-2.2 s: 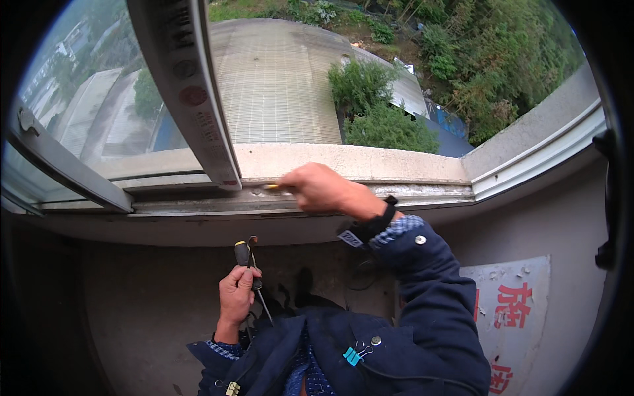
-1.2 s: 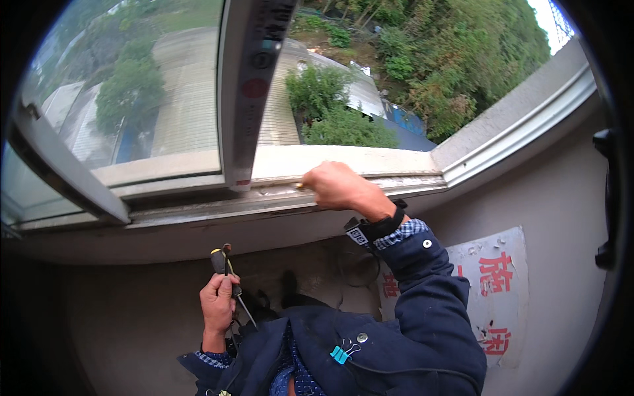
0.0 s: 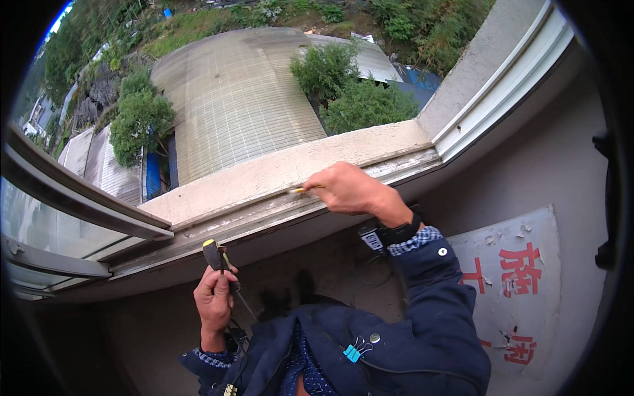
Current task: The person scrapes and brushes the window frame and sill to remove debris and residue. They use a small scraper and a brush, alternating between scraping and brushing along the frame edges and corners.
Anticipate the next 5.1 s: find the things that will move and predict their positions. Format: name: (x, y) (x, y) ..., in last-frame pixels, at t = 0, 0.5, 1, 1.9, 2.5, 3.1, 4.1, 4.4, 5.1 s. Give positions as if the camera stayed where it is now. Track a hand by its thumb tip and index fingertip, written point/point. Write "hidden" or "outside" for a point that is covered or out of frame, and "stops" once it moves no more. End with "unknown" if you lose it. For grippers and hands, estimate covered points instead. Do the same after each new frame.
small yellow paintbrush: (300, 190) (289, 188) (255, 200) (233, 220) (167, 257) (281, 198) (123, 259) (116, 264) (238, 202)
black and yellow screwdriver: (219, 267) (219, 243) (220, 249) (215, 279) (206, 305) (229, 289) (199, 310) (187, 318) (206, 276)
thin metal spoon tool: (222, 265) (222, 243) (233, 251) (234, 290) (225, 317) (249, 304) (217, 319) (200, 325) (219, 287)
left hand: (224, 275)/(234, 279) (222, 253)/(231, 259) (229, 263)/(231, 262) (225, 297)/(224, 294) (219, 321)/(217, 319) (240, 310)/(239, 308) (213, 323)/(213, 321) (201, 328)/(201, 324) (217, 293)/(219, 289)
right hand: (314, 192)/(306, 190) (303, 190)/(294, 188) (272, 201)/(262, 199) (244, 211)/(238, 215) (184, 256)/(182, 256) (294, 194)/(286, 196) (143, 260)/(134, 260) (133, 266)/(129, 265) (260, 200)/(245, 202)

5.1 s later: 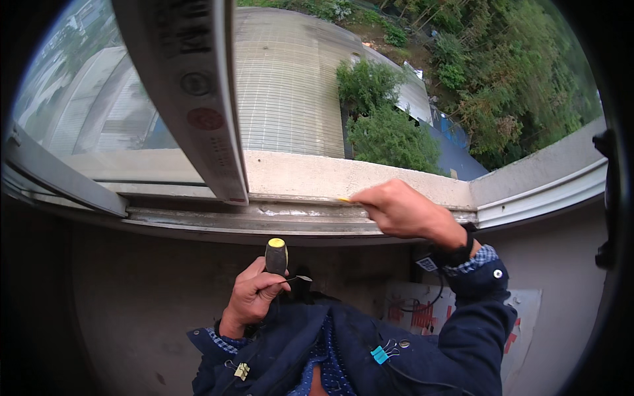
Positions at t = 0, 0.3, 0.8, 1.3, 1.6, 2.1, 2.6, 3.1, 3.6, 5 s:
small yellow paintbrush: (344, 200) (279, 211) (334, 209) (354, 210) (348, 211) (325, 203) (405, 208) (417, 211) (413, 211) (428, 210)
black and yellow screwdriver: (276, 263) (258, 247) (295, 221) (308, 221) (306, 222) (305, 222) (303, 222) (318, 224) (331, 225) (364, 229)
thin metal spoon tool: (290, 279) (266, 261) (295, 239) (309, 237) (308, 236) (305, 237) (306, 237) (320, 238) (333, 240) (366, 242)
left hand: (287, 286)/(288, 281) (270, 268)/(270, 268) (302, 243)/(298, 248) (315, 242)/(310, 249) (314, 243)/(309, 251) stops
right hand: (370, 208)/(351, 203) (308, 221)/(284, 213) (360, 224)/(344, 217) (374, 217)/(361, 213) (361, 219)/(346, 216) (342, 210)/(332, 207) (419, 215)/(407, 210) (431, 217)/(426, 217) (430, 219)/(426, 217) (446, 214)/(436, 209)

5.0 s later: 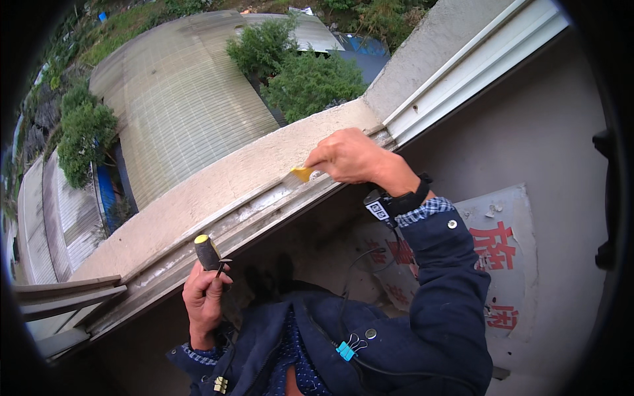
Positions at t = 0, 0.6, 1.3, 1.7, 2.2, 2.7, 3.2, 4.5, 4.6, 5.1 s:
small yellow paintbrush: (302, 173) (307, 172) (340, 157) (332, 162) (342, 156) (353, 144) (352, 169) (384, 155) (404, 178) (382, 187)
black and yellow screwdriver: (210, 258) (238, 252) (241, 247) (248, 248) (253, 242) (292, 191) (335, 183) (366, 154) (387, 164) (365, 170)
thin metal spoon tool: (220, 270) (250, 263) (255, 262) (262, 266) (267, 257) (295, 202) (324, 151) (336, 148) (338, 150) (341, 183)
left hand: (221, 279)/(226, 281) (255, 271)/(255, 269) (252, 269)/(254, 265) (256, 271)/(258, 267) (264, 265)/(265, 262) (302, 211)/(304, 216) (324, 165)/(335, 175) (335, 161)/(342, 175) (335, 162)/(344, 176) (349, 190)/(349, 205)
right hand: (329, 164)/(312, 165) (322, 162)/(314, 164) (351, 151)/(347, 153) (347, 155)/(341, 157) (355, 150)/(350, 152) (368, 152)/(355, 154) (357, 179)/(337, 189) (370, 175)/(358, 160) (376, 178)/(371, 167) (348, 181)/(342, 182)

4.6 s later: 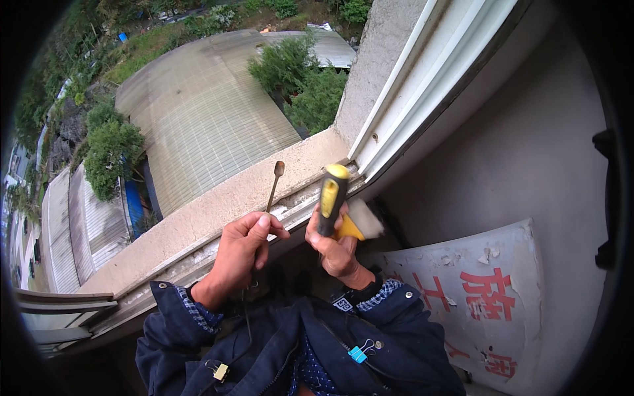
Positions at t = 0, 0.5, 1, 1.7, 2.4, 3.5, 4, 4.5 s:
small yellow paintbrush: (351, 228) (332, 235) (313, 234) (328, 221) (350, 211) (345, 206) (365, 215) (386, 234)
black and yellow screwdriver: (329, 213) (312, 217) (293, 222) (311, 205) (337, 194) (332, 190) (353, 197) (377, 214)
thin metal spoon tool: (270, 201) (278, 234) (285, 264) (298, 204) (321, 232) hidden hidden (369, 201)
flat metal scraper: hidden hidden hidden (285, 212) (252, 225) (280, 208) (299, 196) (322, 181)
left hand: (266, 215)/(280, 227) (286, 242)/(294, 254) (233, 196)/(254, 199) (287, 244)/(281, 226) (235, 238)/(236, 240) (261, 223)/(255, 222) (281, 209)/(273, 211) (302, 194)/(295, 198)
right hand: (313, 230)/(309, 217) (287, 231)/(286, 231) (273, 236)/(276, 236) (287, 213)/(288, 212) (317, 198)/(316, 199) (315, 196)/(316, 196) (336, 202)/(333, 201) (357, 214)/(354, 211)

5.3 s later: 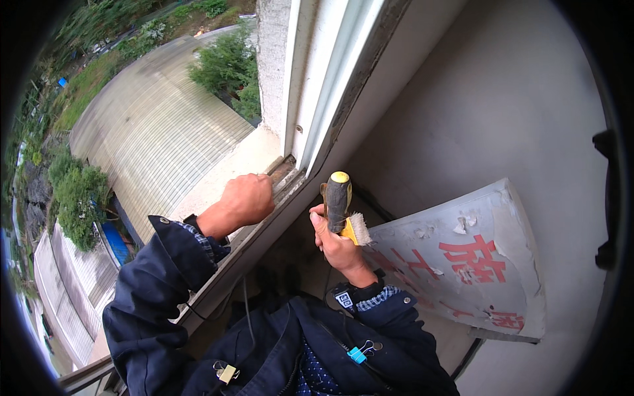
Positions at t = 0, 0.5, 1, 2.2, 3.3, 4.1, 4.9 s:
black and yellow screwdriver: (337, 209) (338, 210) (335, 212) (340, 210) (339, 205) (324, 205) (341, 209)
thin metal spoon tool: (324, 199) (326, 200) (324, 201) (328, 199) (326, 197) (310, 197) (328, 201)
flat metal scraper: (279, 174) (279, 173) (273, 177) (261, 187) (279, 225) (219, 237) (273, 177)
left hand: (262, 192)/(258, 195) (262, 194)/(257, 196) (258, 195)/(252, 198) (245, 203)/(239, 210) (256, 235)/(247, 235) (205, 249)/(196, 257) (258, 195)/(252, 199)

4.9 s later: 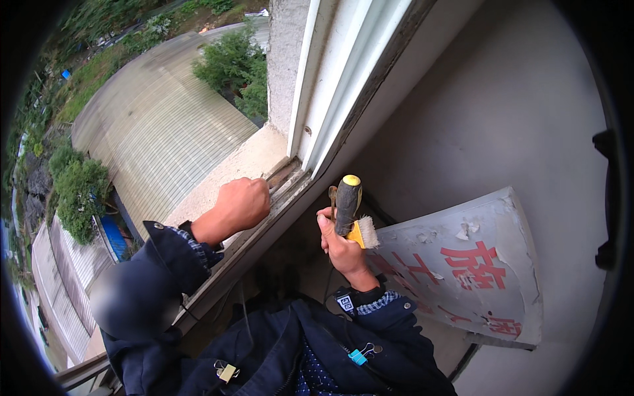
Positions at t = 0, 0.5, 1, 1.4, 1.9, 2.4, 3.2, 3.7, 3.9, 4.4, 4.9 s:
black and yellow screwdriver: (346, 212) (347, 211) (346, 208) (345, 206) (335, 204) (348, 208) stops
flat metal scraper: (278, 177) (284, 172) (273, 180) (281, 217) (244, 210) (286, 172) (278, 175) (281, 205) (254, 197) (285, 178) (284, 174)
left hand: (262, 195)/(256, 198) (269, 186)/(263, 191) (261, 195)/(250, 202) (256, 231)/(250, 231) (231, 224)/(221, 233) (271, 190)/(262, 194) (266, 193)/(257, 197) (260, 224)/(251, 224) (236, 214)/(225, 221) (272, 188)/(266, 196) (271, 184)/(265, 194)

